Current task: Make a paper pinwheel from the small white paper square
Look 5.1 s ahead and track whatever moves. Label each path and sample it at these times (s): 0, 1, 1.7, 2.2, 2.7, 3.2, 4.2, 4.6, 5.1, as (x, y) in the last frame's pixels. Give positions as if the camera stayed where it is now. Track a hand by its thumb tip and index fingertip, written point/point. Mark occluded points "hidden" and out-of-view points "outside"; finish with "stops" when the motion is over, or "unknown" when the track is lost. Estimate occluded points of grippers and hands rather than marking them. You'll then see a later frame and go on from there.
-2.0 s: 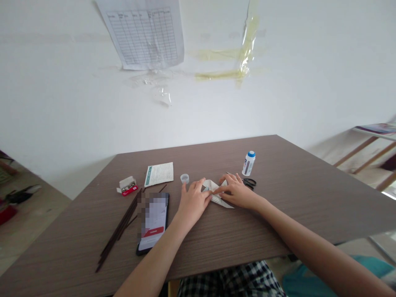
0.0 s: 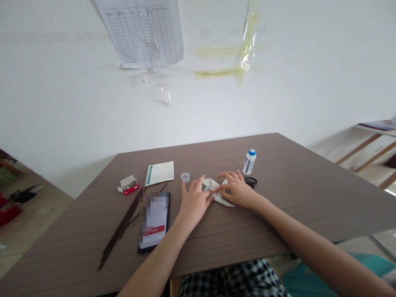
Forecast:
white paper pinwheel: (215, 192) (215, 192) (217, 185) (219, 181) (221, 182) (220, 183) (220, 188) (218, 192) (216, 195)
left hand: (210, 196)/(213, 194) (210, 196)/(213, 195) (210, 193)/(213, 189) (213, 192)/(218, 185) (212, 188)/(219, 183) (202, 182)/(200, 174) (200, 182)/(196, 174) (201, 186)/(201, 178) (197, 192)/(203, 181)
right hand: (218, 192)/(214, 194) (219, 193)/(214, 194) (216, 185)/(222, 187) (220, 182)/(223, 171) (222, 182)/(226, 168) (222, 184)/(224, 170) (222, 189)/(224, 178) (220, 193)/(220, 182) (218, 188)/(218, 166)

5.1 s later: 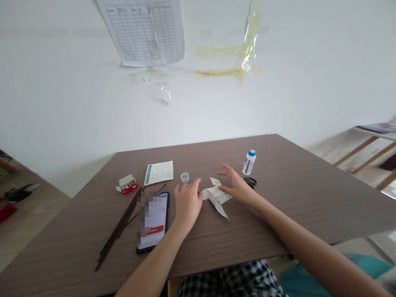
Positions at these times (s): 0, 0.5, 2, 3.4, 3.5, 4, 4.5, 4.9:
left hand: (197, 192)/(202, 181) (197, 192)/(202, 182) (200, 197)/(203, 182) (200, 197)/(202, 182) (200, 197)/(201, 182) (200, 197)/(201, 182) (184, 195)/(187, 199) (146, 179)/(149, 182)
right hand: (217, 188)/(218, 166) (221, 191)/(221, 182) (218, 191)/(216, 175) (217, 192)/(215, 176) (217, 193)/(214, 175) (217, 184)/(215, 172) (222, 181)/(219, 176) (223, 181)/(221, 176)

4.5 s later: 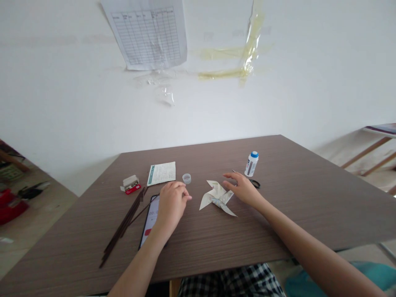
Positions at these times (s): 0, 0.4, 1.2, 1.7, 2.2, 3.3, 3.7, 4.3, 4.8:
small metal thumbtack: hidden hidden hidden hidden hidden (212, 186) (213, 186) (219, 186) (225, 187)
left hand: (186, 195)/(189, 200) (148, 179)/(152, 182) (131, 184)/(132, 188) (129, 184)/(131, 185) (130, 179)/(131, 184) (210, 182)/(209, 187) (211, 184)/(211, 188) (205, 186)/(209, 187) (211, 193)/(209, 195)
right hand: (224, 182)/(221, 177) (224, 183)/(222, 178) (225, 183)/(222, 180) (225, 182)/(223, 179) (226, 181)/(223, 179) (214, 190)/(213, 188) (213, 189)/(214, 190) (218, 187)/(220, 188) (224, 187)/(227, 189)

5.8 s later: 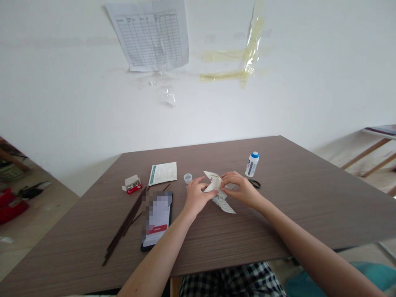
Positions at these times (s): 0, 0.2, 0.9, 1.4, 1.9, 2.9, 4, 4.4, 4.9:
white paper pinwheel: (217, 189) (217, 190) (217, 190) (213, 179) (216, 180) stops
right hand: (220, 189)/(222, 191) (219, 190)/(221, 193) (221, 190)/(221, 191) (217, 186)/(219, 186) (216, 186)/(217, 186) (216, 187)/(217, 188) (215, 186)/(217, 188) (215, 185)/(219, 187) (216, 185)/(226, 174)

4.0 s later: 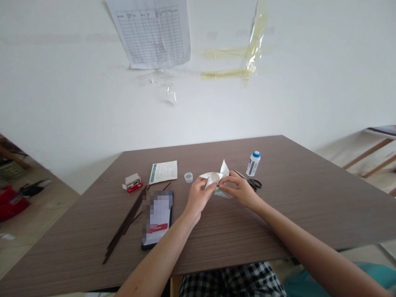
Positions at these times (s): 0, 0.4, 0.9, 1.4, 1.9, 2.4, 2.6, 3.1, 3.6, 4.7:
right hand: (216, 185)/(218, 187) (216, 184)/(220, 186) (218, 184)/(227, 173) (217, 185)/(222, 171) (217, 186)/(219, 184) (215, 186)/(218, 185) (215, 186)/(218, 185) (215, 187)/(218, 184) (216, 187)/(218, 184) (216, 188)/(220, 186)

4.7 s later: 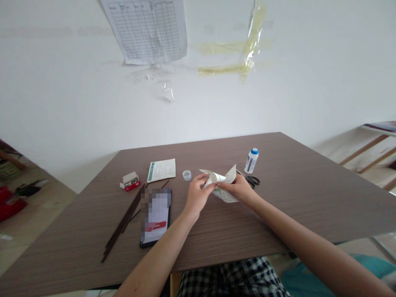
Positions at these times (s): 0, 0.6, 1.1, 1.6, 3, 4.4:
white paper pinwheel: (219, 181) (221, 180) (217, 180) (220, 184) (220, 183) (230, 181)
thin brown stick: (147, 202) (147, 202) (147, 202) (147, 202) (148, 187) (216, 197)
left hand: (214, 183)/(216, 183) (214, 185)/(214, 184) (212, 185)/(209, 189) (186, 189)/(187, 188) (145, 195)/(148, 198) (216, 209)/(225, 204)
right hand: (214, 185)/(218, 183) (217, 184)/(219, 181) (219, 183)/(220, 177) (223, 184)/(224, 180) (225, 188)/(222, 187) (231, 180)/(232, 177)

